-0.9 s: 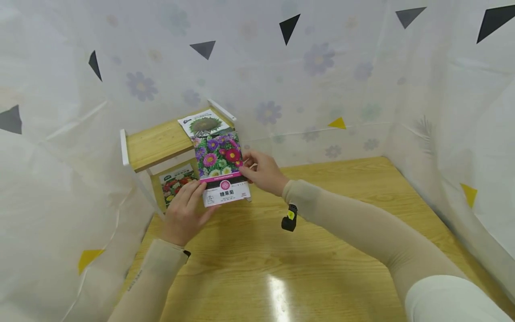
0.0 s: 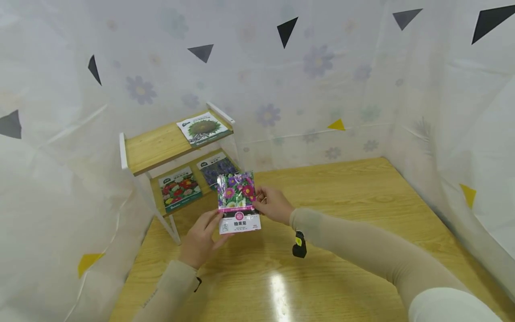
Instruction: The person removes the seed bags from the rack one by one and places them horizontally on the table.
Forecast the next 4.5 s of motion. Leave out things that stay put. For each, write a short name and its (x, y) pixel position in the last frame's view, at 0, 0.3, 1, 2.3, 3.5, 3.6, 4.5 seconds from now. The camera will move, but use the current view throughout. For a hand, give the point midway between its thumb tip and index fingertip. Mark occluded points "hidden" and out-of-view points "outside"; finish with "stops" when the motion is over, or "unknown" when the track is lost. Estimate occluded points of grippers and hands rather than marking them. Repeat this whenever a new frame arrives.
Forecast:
pink and purple aster seed bag: (238, 203) (244, 215) (247, 233) (246, 238) stops
left hand: (230, 224) (235, 234) (239, 250) (239, 257) (230, 237) (229, 234) (197, 174)
right hand: (254, 201) (259, 213) (261, 224) (260, 230) (258, 190) (255, 184) (243, 140)

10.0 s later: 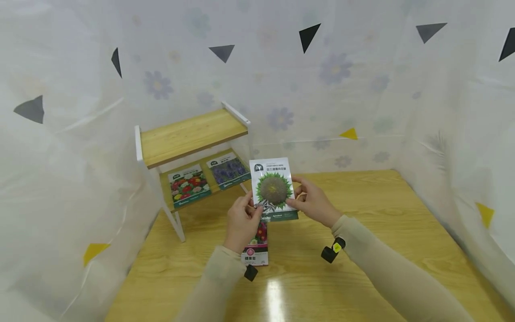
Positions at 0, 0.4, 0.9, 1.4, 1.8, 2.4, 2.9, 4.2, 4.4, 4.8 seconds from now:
white sunflower seed bag: (274, 190) (280, 196) (286, 208) (289, 219) (291, 229) (290, 239) stops
left hand: (260, 198) (268, 205) (273, 216) (277, 225) (278, 235) (279, 248) (280, 251) (277, 247) (271, 238) (251, 225)
right hand: (290, 188) (295, 196) (300, 207) (303, 216) (304, 225) (303, 235) (301, 242) (303, 238) (303, 236) (304, 229)

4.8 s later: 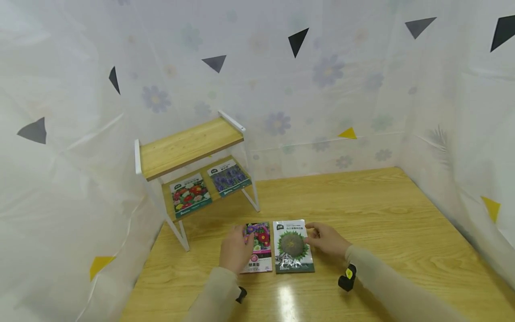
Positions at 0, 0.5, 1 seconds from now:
left hand: (252, 231) (224, 212) (207, 199)
right hand: (306, 233) (280, 218) (250, 203)

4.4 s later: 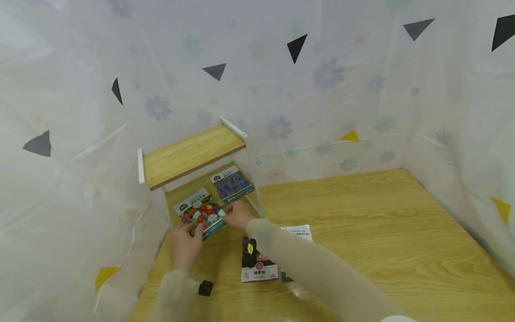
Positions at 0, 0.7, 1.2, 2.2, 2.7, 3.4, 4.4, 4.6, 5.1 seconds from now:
colorful zinnia seed bag with green band: (201, 216) (207, 221) (232, 226) (285, 234) (303, 235) (322, 233) (340, 244) (340, 245) (340, 249)
left hand: (200, 225) (194, 229) (217, 230) (269, 231) (289, 240) (311, 249) (332, 261) (334, 265) (335, 278)
right hand: (225, 215) (232, 222) (256, 233) (300, 221) (314, 208) (331, 204) (347, 216) (346, 218) (344, 224)

